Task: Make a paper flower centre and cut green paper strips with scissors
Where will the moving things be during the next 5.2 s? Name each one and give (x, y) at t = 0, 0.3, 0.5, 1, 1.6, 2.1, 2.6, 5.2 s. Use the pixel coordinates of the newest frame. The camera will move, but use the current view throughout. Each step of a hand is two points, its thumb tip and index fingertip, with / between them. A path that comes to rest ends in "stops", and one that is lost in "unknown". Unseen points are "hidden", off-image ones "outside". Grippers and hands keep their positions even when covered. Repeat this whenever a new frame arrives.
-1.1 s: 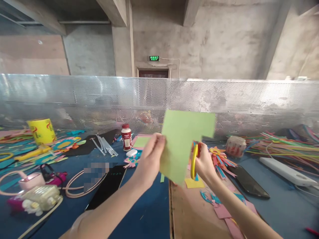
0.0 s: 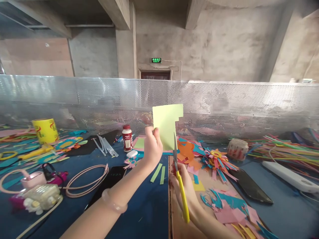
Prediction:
light green paper sheet: (166, 123) (165, 124) (165, 124) (167, 125) (168, 125) (168, 125) (169, 128) (173, 133)
left hand: (157, 130)/(157, 132) (158, 130)/(156, 132) (158, 130)/(157, 133) (158, 131)/(158, 134) (159, 132)/(159, 135) (160, 131)/(159, 134) (160, 134)/(160, 137) (164, 137)/(164, 142)
right hand: (172, 174)/(172, 170) (172, 175)/(172, 171) (171, 176)/(171, 172) (170, 175)/(171, 172) (171, 175)/(174, 175) (172, 174)/(177, 178) (171, 172)/(173, 175) (174, 169)/(175, 172)

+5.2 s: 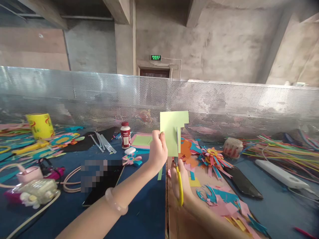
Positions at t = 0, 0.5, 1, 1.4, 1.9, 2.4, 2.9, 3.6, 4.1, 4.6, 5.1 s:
light green paper sheet: (171, 130) (173, 130) (173, 130) (172, 130) (149, 109) (154, 124) (161, 132) (163, 136) stops
scissors with yellow and red handles: (177, 167) (178, 166) (178, 166) (178, 166) (169, 169) (175, 165) (178, 164) stops
left hand: (163, 134)/(163, 139) (164, 133)/(164, 139) (165, 132)/(164, 138) (164, 131)/(164, 137) (142, 109)/(140, 113) (148, 120)/(148, 123) (157, 126)/(157, 129) (159, 130)/(158, 132) stops
right hand: (172, 166)/(172, 168) (172, 166)/(173, 167) (171, 166)/(173, 167) (172, 165)/(172, 168) (163, 174)/(169, 175) (170, 168)/(172, 171) (174, 164)/(175, 171) (174, 164)/(175, 172) (175, 163)/(175, 171) (175, 163)/(178, 174) (175, 164)/(178, 174)

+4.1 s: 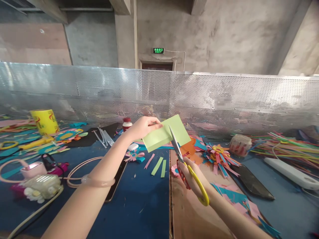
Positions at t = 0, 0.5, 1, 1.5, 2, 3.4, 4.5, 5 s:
light green paper sheet: (167, 132) (167, 133) (167, 132) (167, 132) (150, 109) (171, 113) stops
left hand: (164, 126)/(162, 129) (164, 126)/(162, 129) (163, 127)/(162, 130) (163, 127)/(161, 131) (143, 110)/(142, 113) (164, 125)/(164, 125) stops
right hand: (179, 161)/(179, 169) (179, 161)/(182, 172) (179, 162)/(182, 172) (178, 163)/(181, 172) (174, 166)/(179, 169) (175, 162)/(177, 168) (175, 165)/(179, 170) (173, 164)/(175, 169)

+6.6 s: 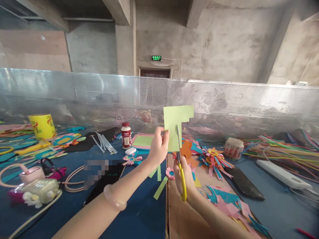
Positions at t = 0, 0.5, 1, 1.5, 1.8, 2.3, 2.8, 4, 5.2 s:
light green paper sheet: (174, 123) (177, 125) (177, 124) (146, 108) (148, 116) (159, 130) (166, 137) (167, 136) (159, 110)
scissors with yellow and red handles: (179, 163) (180, 163) (180, 162) (167, 168) (172, 166) (177, 164) (179, 164) (178, 164) (194, 156)
left hand: (169, 132)/(168, 135) (171, 133)/(170, 137) (171, 131)/(170, 135) (139, 112)/(139, 114) (139, 117)/(139, 119) (152, 127)/(153, 129) (158, 132)/(158, 134) (158, 133)/(158, 136) (155, 120)/(155, 120)
right hand: (174, 161)/(177, 166) (175, 160)/(177, 165) (174, 162)/(177, 165) (162, 175)/(169, 174) (167, 172)/(173, 173) (172, 164)/(177, 171) (173, 162)/(177, 171) (173, 163)/(177, 170) (187, 156)/(188, 163)

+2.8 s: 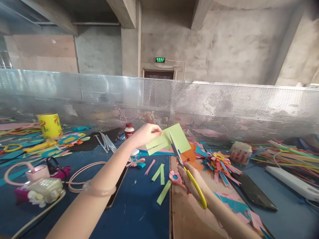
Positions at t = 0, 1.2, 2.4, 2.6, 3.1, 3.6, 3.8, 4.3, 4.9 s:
light green paper sheet: (170, 139) (171, 138) (164, 111) (163, 111) (171, 112) (176, 115) stops
scissors with yellow and red handles: (183, 167) (183, 168) (200, 160) (190, 164) (184, 169) stops
left hand: (163, 134)/(163, 136) (162, 135)/(163, 138) (160, 121)/(159, 122) (163, 121)/(160, 124) (169, 125)/(165, 129) (172, 128)/(168, 131) stops
right hand: (178, 166)/(182, 175) (177, 166)/(181, 174) (192, 159)/(193, 167) (184, 166)/(187, 171) (179, 172)/(182, 175) (179, 170)/(182, 174) stops

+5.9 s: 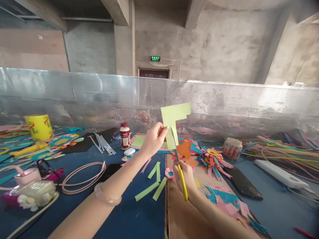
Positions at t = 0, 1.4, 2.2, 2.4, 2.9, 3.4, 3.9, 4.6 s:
light green paper sheet: (172, 118) (174, 123) (177, 125) (177, 125) (177, 125) (177, 125) (161, 114) (157, 131)
scissors with yellow and red handles: (178, 164) (178, 166) (179, 165) (179, 165) (179, 166) (178, 165) (170, 166) (177, 164)
left hand: (169, 129)/(165, 134) (171, 132)/(168, 139) (173, 134)/(169, 141) (173, 134)/(169, 141) (173, 133)/(172, 141) (173, 133)/(172, 141) (159, 121)/(154, 131) (152, 129)/(147, 135)
right hand: (174, 165)/(177, 172) (170, 166)/(172, 169) (173, 161)/(174, 170) (173, 162)/(176, 170) (173, 164)/(175, 171) (172, 164)/(173, 171) (163, 173)/(168, 175) (174, 169)/(179, 174)

